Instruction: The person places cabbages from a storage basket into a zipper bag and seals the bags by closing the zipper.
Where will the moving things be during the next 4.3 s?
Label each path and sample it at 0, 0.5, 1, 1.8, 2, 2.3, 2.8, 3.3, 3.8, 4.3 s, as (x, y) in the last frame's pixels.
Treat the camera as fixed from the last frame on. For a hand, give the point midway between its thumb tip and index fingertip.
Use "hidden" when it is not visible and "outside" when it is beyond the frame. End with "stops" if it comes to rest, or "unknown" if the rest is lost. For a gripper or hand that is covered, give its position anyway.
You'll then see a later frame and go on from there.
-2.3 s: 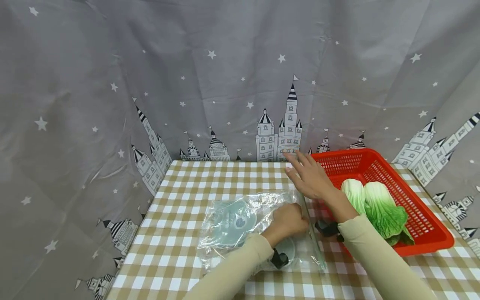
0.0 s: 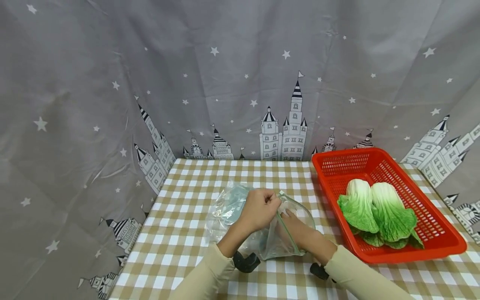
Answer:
clear zipper bag with green seal: (259, 227) (261, 226) (259, 225) (258, 226) (259, 225) (257, 225) (247, 221) (235, 224) (223, 217) (231, 223)
green and white napa cabbage: (359, 208) (359, 208) (359, 211) (353, 191) (347, 185) (325, 217) (310, 226) (294, 228) (289, 228) (289, 216)
left hand: (263, 205) (264, 201) (261, 201) (260, 201) (262, 200) (263, 200) (271, 209) (275, 218) (257, 204) (247, 196)
right hand: (269, 230) (317, 181) (344, 193) (338, 178) (333, 168) (304, 193) (285, 202) (280, 206) (285, 204) (286, 211)

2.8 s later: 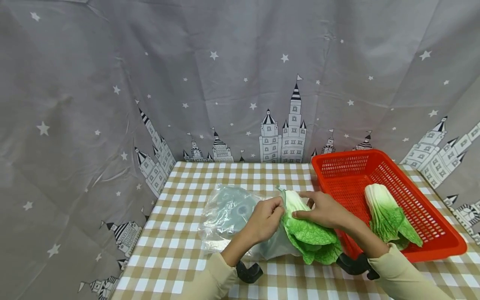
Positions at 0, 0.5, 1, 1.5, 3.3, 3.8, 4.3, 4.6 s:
clear zipper bag with green seal: (247, 223) (235, 227) (223, 219) (231, 225) hidden (294, 167) (293, 180) (288, 177)
green and white napa cabbage: (309, 227) (293, 229) (289, 230) (288, 219) hidden (282, 192) (278, 205) (267, 198)
left hand: (271, 211) (275, 220) (257, 206) (247, 198) unknown

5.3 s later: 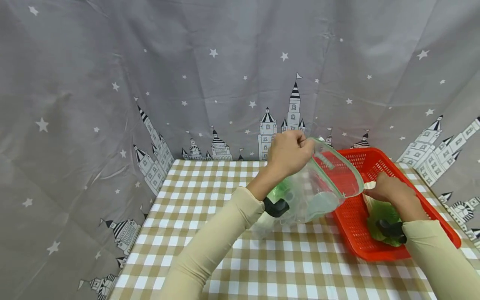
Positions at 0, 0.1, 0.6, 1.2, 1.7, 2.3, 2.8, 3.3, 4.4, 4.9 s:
clear zipper bag with green seal: (304, 190) (309, 192) (309, 192) (306, 192) (300, 197) (300, 206) (300, 207) (297, 207) (292, 200) (287, 200)
green and white napa cabbage: (382, 206) (381, 205) (380, 201) (369, 144) (346, 178) (339, 201) (341, 206) (340, 209) (326, 189) (318, 188)
left hand: (294, 148) (301, 150) (300, 151) (299, 150) (300, 150) (304, 154) (311, 163) (314, 166) (300, 150) (291, 146)

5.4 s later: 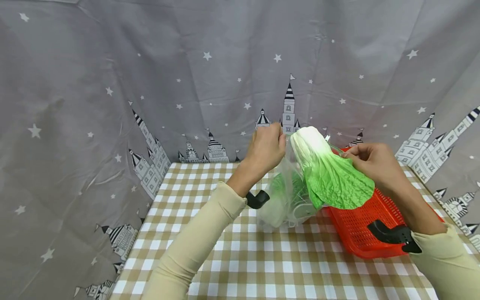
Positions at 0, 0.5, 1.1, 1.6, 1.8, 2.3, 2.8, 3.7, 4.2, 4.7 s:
clear zipper bag with green seal: (291, 188) (299, 196) (300, 191) (298, 190) (298, 190) (296, 195) (296, 196) (298, 186) (296, 183) (293, 180)
green and white napa cabbage: (278, 198) (288, 209) (291, 206) (290, 205) (290, 206) (286, 210) (287, 209) (291, 203) (289, 201) (287, 199)
green and white napa cabbage: (329, 171) (308, 168) (315, 152) (313, 149) (312, 149) (311, 158) (317, 159) (314, 144) (312, 141) (309, 138)
left hand: (274, 139) (276, 146) (268, 131) (268, 127) (273, 126) (275, 140) (270, 139) (270, 132) unknown
right hand: (331, 159) (320, 154) (326, 150) (327, 148) (322, 145) (321, 151) (328, 157) (321, 144) unknown

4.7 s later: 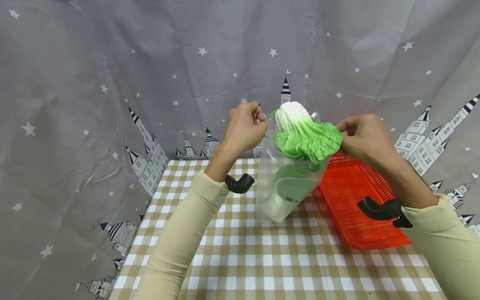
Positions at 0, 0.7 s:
green and white napa cabbage: (304, 133) (301, 148)

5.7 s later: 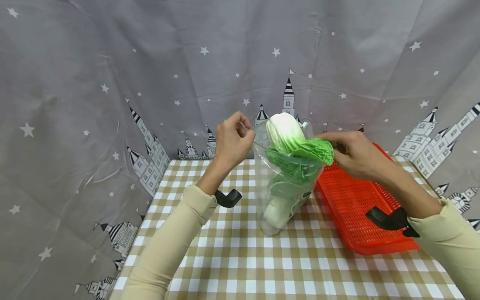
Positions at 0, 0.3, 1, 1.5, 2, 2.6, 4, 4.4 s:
clear zipper bag with green seal: (287, 177) (286, 187) (293, 180) (285, 164) (285, 171) (284, 170) (293, 170) (291, 168)
green and white napa cabbage: (283, 201) (282, 206) (286, 197) (278, 176) (276, 185) (275, 184) (283, 194) (285, 200)
green and white napa cabbage: (295, 146) (297, 158) (307, 147) (304, 150) (302, 156) (305, 155) (302, 143) (296, 161)
right hand: (305, 145) (295, 150) (316, 147) (305, 138) (296, 141) (297, 137) (316, 133) (325, 124)

